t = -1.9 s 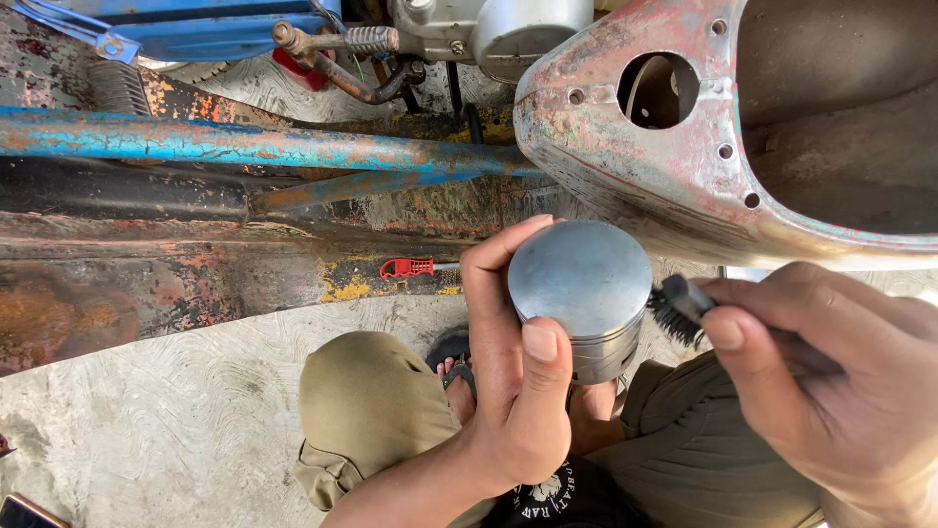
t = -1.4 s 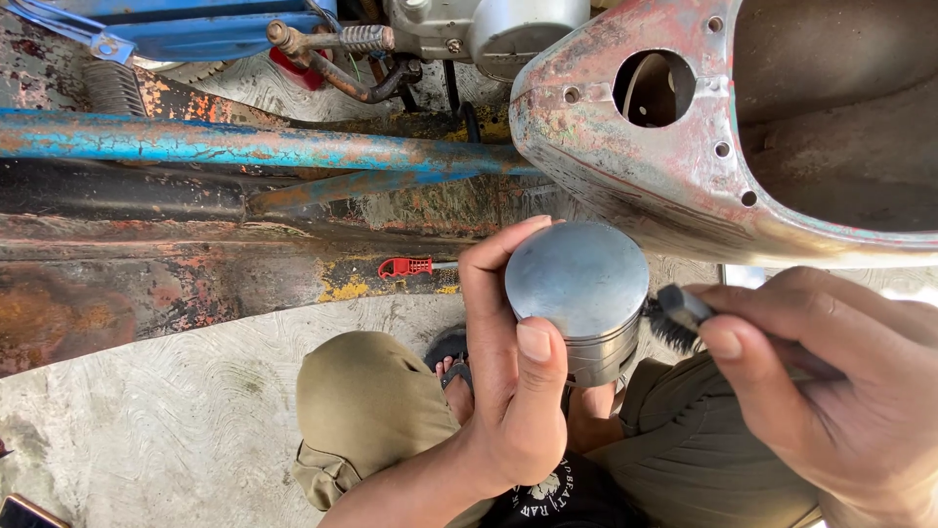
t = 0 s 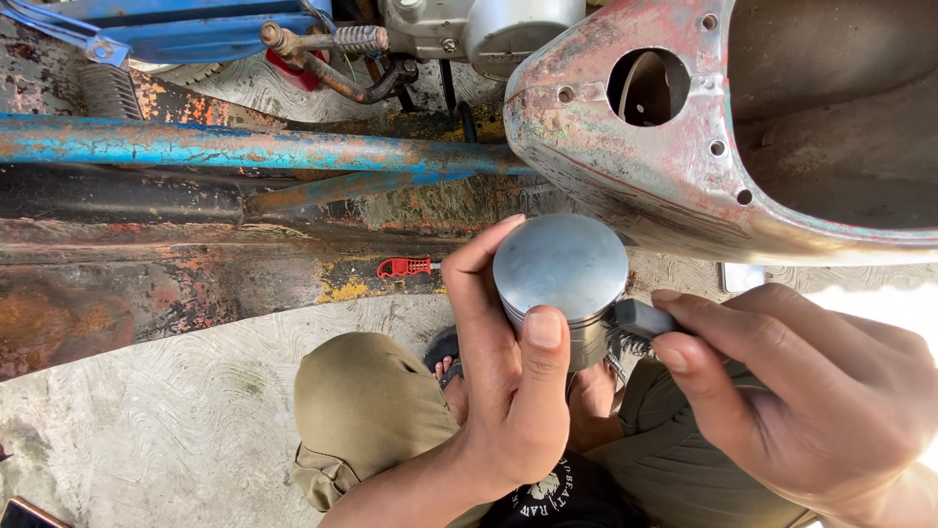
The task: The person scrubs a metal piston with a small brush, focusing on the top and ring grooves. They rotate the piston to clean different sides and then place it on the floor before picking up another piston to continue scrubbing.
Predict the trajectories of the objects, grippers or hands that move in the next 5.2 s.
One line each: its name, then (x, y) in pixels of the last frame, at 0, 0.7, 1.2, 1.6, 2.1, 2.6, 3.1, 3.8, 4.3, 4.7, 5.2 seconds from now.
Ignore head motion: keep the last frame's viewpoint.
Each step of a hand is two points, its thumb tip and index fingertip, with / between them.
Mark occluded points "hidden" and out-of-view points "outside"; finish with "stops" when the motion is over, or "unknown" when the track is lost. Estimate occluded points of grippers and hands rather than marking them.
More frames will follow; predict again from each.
silver metal piston: (561, 287) (574, 314) (572, 314) (567, 315) (576, 326) (577, 327) (576, 315) (567, 298) stops
small black brush: (640, 324) (684, 297) (683, 296) (683, 315) (687, 309) (682, 291) (677, 299) (665, 294) (664, 287) (666, 283) (668, 280)
left hand: (547, 319)/(531, 239) (552, 312)/(548, 251) (523, 307)/(569, 226) (529, 323)/(558, 231) (543, 333)/(569, 243) (538, 319)/(573, 242) (557, 327)/(563, 232) (573, 327)/(530, 234) stops
right hand: (676, 332)/(675, 297) (715, 296)/(708, 281) (716, 289)/(704, 285) (716, 312)/(693, 294) (716, 299)/(698, 296) (720, 285)/(703, 288) (710, 293)/(698, 286) (706, 291)/(698, 288) (701, 287)/(697, 281) (705, 281)/(694, 264) (706, 280)/(696, 268)

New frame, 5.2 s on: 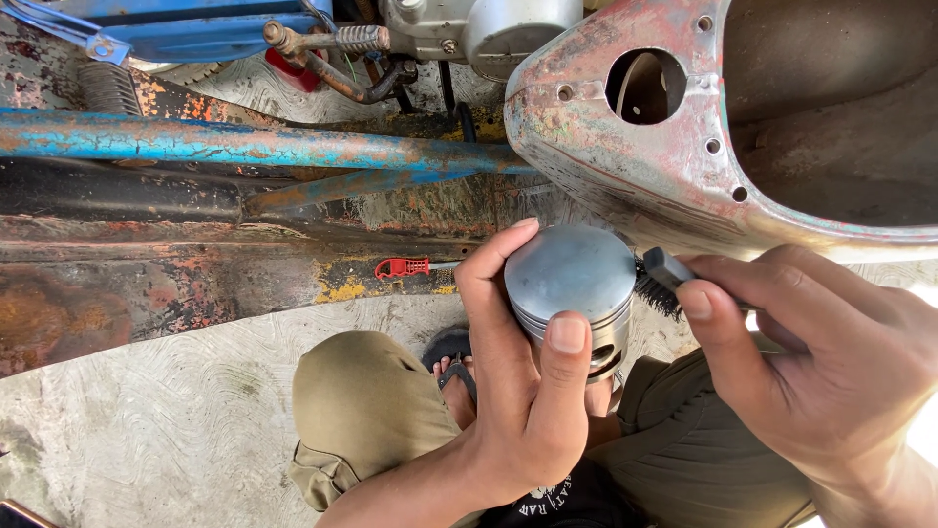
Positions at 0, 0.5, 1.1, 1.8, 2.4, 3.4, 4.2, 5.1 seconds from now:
silver metal piston: (572, 298) (570, 297) (557, 283) (564, 291) (561, 288) (556, 286) (553, 284) (581, 283)
small black brush: (665, 277) (662, 289) (645, 311) (660, 281) (647, 308) (639, 313) (645, 287) (671, 298)
left hand: (572, 320)/(537, 235) (570, 316)/(537, 232) (552, 299)/(525, 226) (570, 316)/(528, 231) (567, 308)/(527, 231) (562, 306)/(525, 230) (558, 306)/(522, 230) (571, 283)/(552, 195)
right hand: (702, 277)/(693, 266) (702, 286)/(690, 275) (678, 307)/(671, 289) (699, 278)/(693, 276) (682, 304)/(679, 288) (676, 314)/(665, 290) (680, 286)/(681, 282) (706, 297)/(696, 288)

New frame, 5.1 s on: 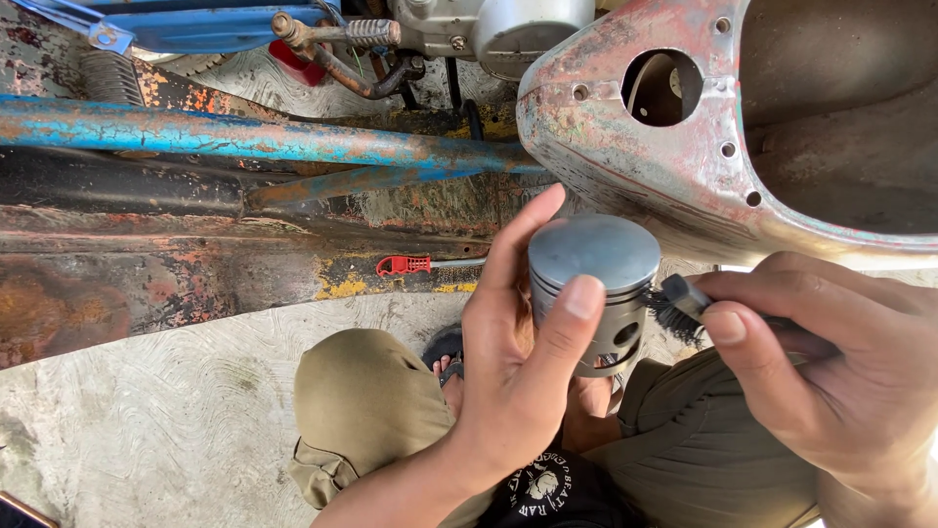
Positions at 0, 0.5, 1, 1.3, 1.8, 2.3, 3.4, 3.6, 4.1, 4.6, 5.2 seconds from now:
silver metal piston: (594, 287) (585, 307) (584, 311) (584, 309) (585, 312) (582, 313) (583, 307) stops
small black brush: (683, 304) (683, 295) (683, 313) (679, 318) (678, 293) (679, 308) (675, 283) (672, 292) (673, 289) (668, 296) (670, 286)
left hand: (586, 287)/(564, 197) (606, 307)/(591, 232) (615, 323)/(590, 230) (614, 318)/(592, 232) (632, 328)/(588, 228) (623, 335)/(583, 228) (563, 305)/(573, 217) (562, 305)/(571, 218) (558, 306)/(574, 221) (555, 300)/(576, 219) (562, 308)/(569, 220)
right hand: (719, 303)/(708, 294) (715, 287)/(706, 286) (711, 311)/(703, 282) (710, 316)/(696, 287) (707, 284)/(704, 277) (709, 308)/(701, 288) (711, 276)/(701, 281) (712, 286)/(700, 286) (713, 283)/(697, 283) stops

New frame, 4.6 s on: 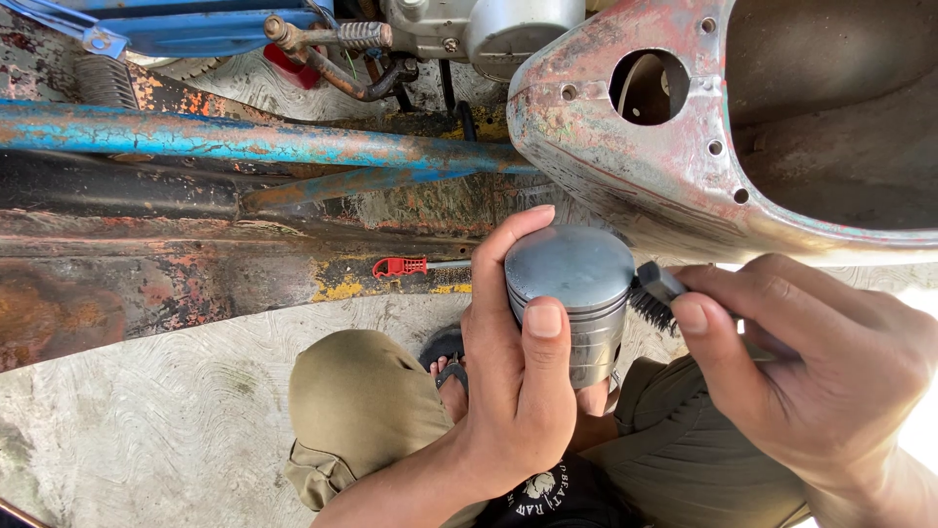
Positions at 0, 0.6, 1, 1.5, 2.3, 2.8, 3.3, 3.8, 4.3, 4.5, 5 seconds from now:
silver metal piston: (570, 301) (568, 300) (571, 289) (587, 309) (572, 306) (576, 303) (576, 293) (579, 290) stops
small black brush: (658, 292) (660, 282) (661, 278) (677, 265) (668, 285) (668, 268) (674, 278) (674, 269) (668, 269) (671, 259) (667, 268)
left hand: (544, 295)/(566, 216) (550, 303)/(559, 217) (546, 294)/(545, 207) (597, 320)/(595, 219) (603, 328)/(562, 226) (603, 326)/(559, 220) (650, 326)/(557, 208) (657, 327)/(551, 206) (668, 331)/(537, 205) (672, 338)/(534, 208) (675, 340)/(530, 205)
right hand: (697, 287)/(684, 278) (697, 279)/(684, 276) (697, 273)/(688, 275) (711, 257)/(698, 254) (710, 282)/(686, 262) (699, 261)/(696, 276) (710, 273)/(691, 280) (703, 264)/(690, 270) (703, 269)/(689, 274) (705, 259)/(695, 262) (701, 267)/(689, 270)

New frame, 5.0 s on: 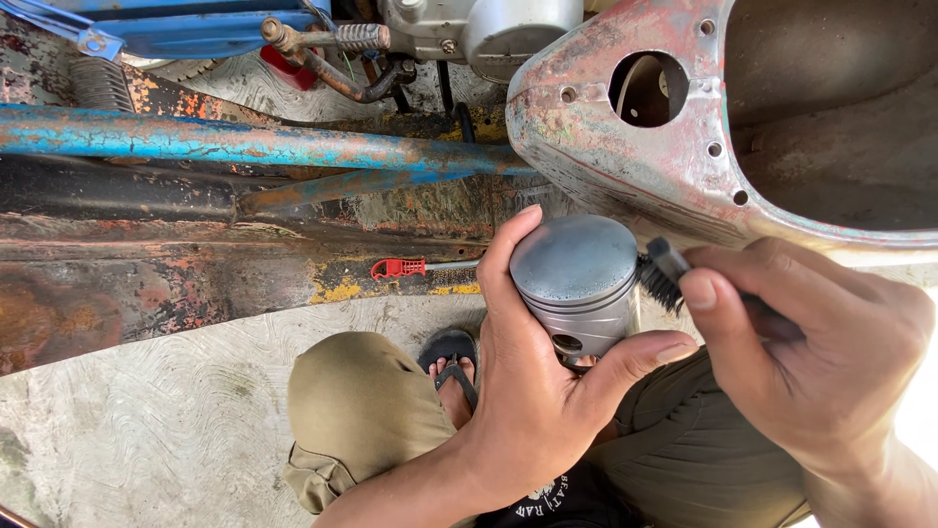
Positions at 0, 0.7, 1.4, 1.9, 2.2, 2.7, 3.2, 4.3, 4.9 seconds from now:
silver metal piston: (575, 289) (572, 287) (580, 290) (580, 293) (583, 290) (594, 302) (585, 299) (578, 289) (580, 289)
small black brush: (665, 271) (657, 285) (668, 260) (673, 268) (670, 272) (689, 263) (681, 267) (675, 283) (673, 276)
left hand: (674, 344)/(528, 209) (665, 338)/(528, 210) (676, 350)/(533, 213) (680, 362)/(534, 214) (678, 364)/(534, 201) (654, 353)/(601, 214) (663, 349)/(575, 220) (670, 358)/(523, 213) (674, 357)/(523, 212)
right hand: (699, 271)/(687, 273) (699, 286)/(690, 288) (704, 259)/(694, 253) (709, 267)/(694, 270) (706, 270)/(693, 279) (727, 258)/(708, 263) (717, 262)/(694, 249) (716, 281)/(696, 285) (714, 275)/(698, 281)

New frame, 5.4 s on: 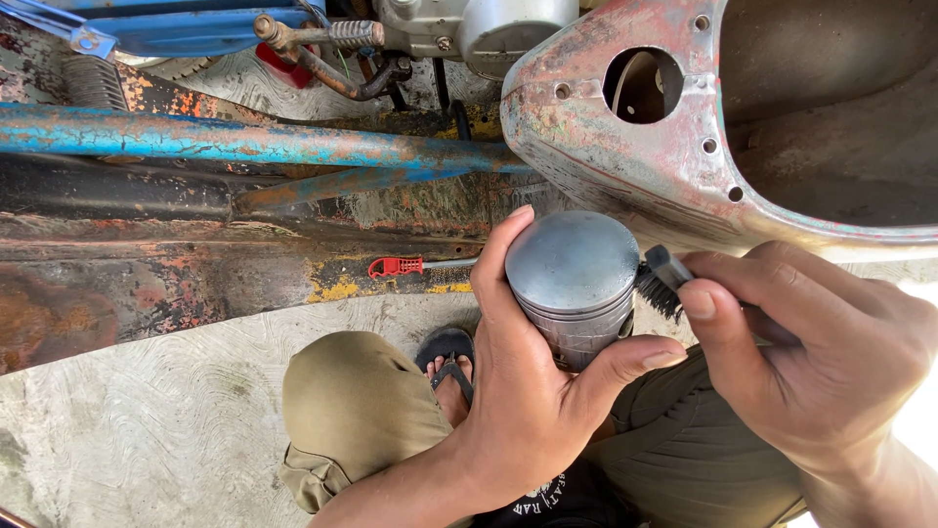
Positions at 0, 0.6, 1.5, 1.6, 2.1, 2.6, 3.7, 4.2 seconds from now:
left hand: (663, 350)/(517, 211) (665, 356)/(517, 212) (656, 350)/(513, 212) (658, 348)/(515, 211) (660, 349)/(514, 210) (654, 344)/(514, 209) (635, 338)/(583, 211) (653, 345)/(547, 203)
right hand: (704, 275)/(694, 274) (708, 281)/(695, 267) (697, 293)/(692, 282) (696, 285)/(693, 274) (697, 270)/(694, 268) (690, 272)/(685, 267) (704, 267)/(691, 259) (707, 277)/(693, 269)

